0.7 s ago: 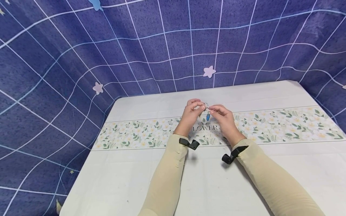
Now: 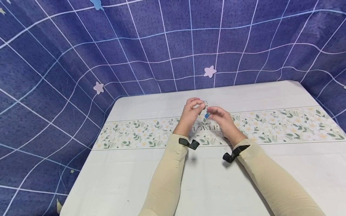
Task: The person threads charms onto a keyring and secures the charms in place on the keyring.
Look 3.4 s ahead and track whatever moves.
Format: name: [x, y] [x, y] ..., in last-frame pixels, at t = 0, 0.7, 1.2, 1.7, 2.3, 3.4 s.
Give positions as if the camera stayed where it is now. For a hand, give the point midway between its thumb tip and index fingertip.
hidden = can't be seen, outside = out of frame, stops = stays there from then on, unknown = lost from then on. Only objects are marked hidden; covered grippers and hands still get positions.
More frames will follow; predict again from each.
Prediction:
metal keyring: [205, 104] [204, 104] [201, 106] [202, 109] [201, 114] [202, 114]
small blue charm: [207, 116] [206, 116] [206, 120] [209, 121] stops
left hand: [201, 105] [201, 105] [198, 106] [197, 110] [195, 112] [196, 114]
right hand: [205, 112] [203, 115] [204, 117] [207, 118] [209, 118] [210, 120]

